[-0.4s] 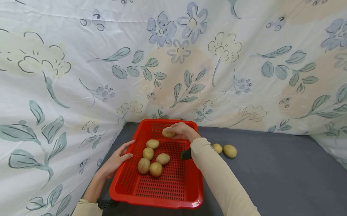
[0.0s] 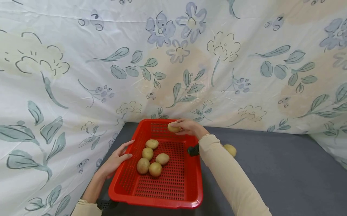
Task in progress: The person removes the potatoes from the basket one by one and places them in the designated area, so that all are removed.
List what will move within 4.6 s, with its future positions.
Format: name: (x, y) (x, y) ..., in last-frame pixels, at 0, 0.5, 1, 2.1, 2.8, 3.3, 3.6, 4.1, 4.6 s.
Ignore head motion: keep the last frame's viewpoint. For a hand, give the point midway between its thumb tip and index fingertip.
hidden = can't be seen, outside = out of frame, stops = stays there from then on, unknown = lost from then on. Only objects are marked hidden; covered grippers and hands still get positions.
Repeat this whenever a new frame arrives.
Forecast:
yellow-brown oval potato: (175, 127) (186, 123) (198, 122) (233, 133) (243, 142) (246, 149) stops
right hand: (173, 125) (185, 120) (197, 118) (232, 130) (243, 140) (245, 146) stops

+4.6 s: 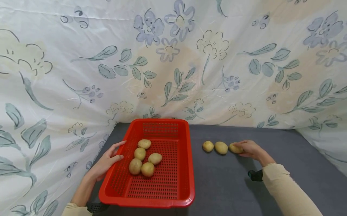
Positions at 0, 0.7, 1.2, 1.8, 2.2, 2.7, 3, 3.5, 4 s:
right hand: (237, 145) (240, 145) (242, 144) (247, 142) (248, 134) (241, 122) (235, 117) (225, 111) (214, 110)

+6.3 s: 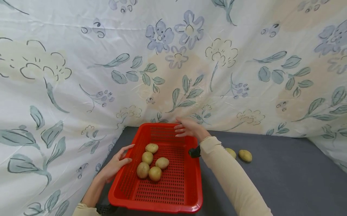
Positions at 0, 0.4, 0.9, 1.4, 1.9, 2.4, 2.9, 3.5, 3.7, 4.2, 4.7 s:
right hand: (176, 121) (168, 125) (163, 130) (159, 134) (155, 137) (153, 140) (150, 147) stops

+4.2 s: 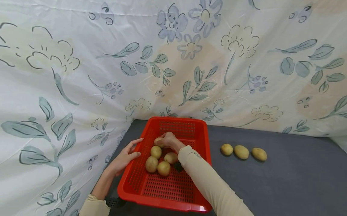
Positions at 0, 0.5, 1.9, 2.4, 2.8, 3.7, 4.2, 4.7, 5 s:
pale yellow oval potato: (160, 142) (161, 141) (171, 133) (178, 129) (187, 125) (208, 122) (222, 124) (235, 128) (242, 131)
right hand: (158, 142) (159, 142) (168, 132) (175, 128) (185, 124) (206, 120) (219, 122) (234, 124) (242, 127)

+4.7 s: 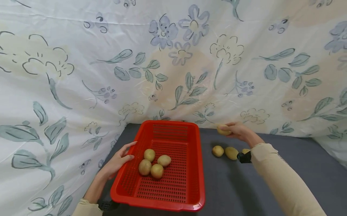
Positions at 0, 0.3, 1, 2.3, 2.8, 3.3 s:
pale yellow oval potato: (224, 130) (232, 132) (250, 141) (263, 153) stops
right hand: (224, 126) (231, 129) (250, 138) (264, 152) stops

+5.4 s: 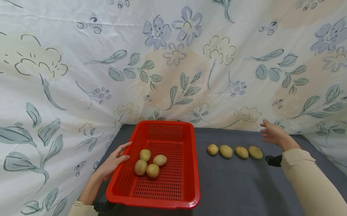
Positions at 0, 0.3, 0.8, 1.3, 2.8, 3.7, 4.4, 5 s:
right hand: (267, 122) (257, 117) (237, 116) (223, 117) (175, 121) (165, 129) (164, 138) (159, 150)

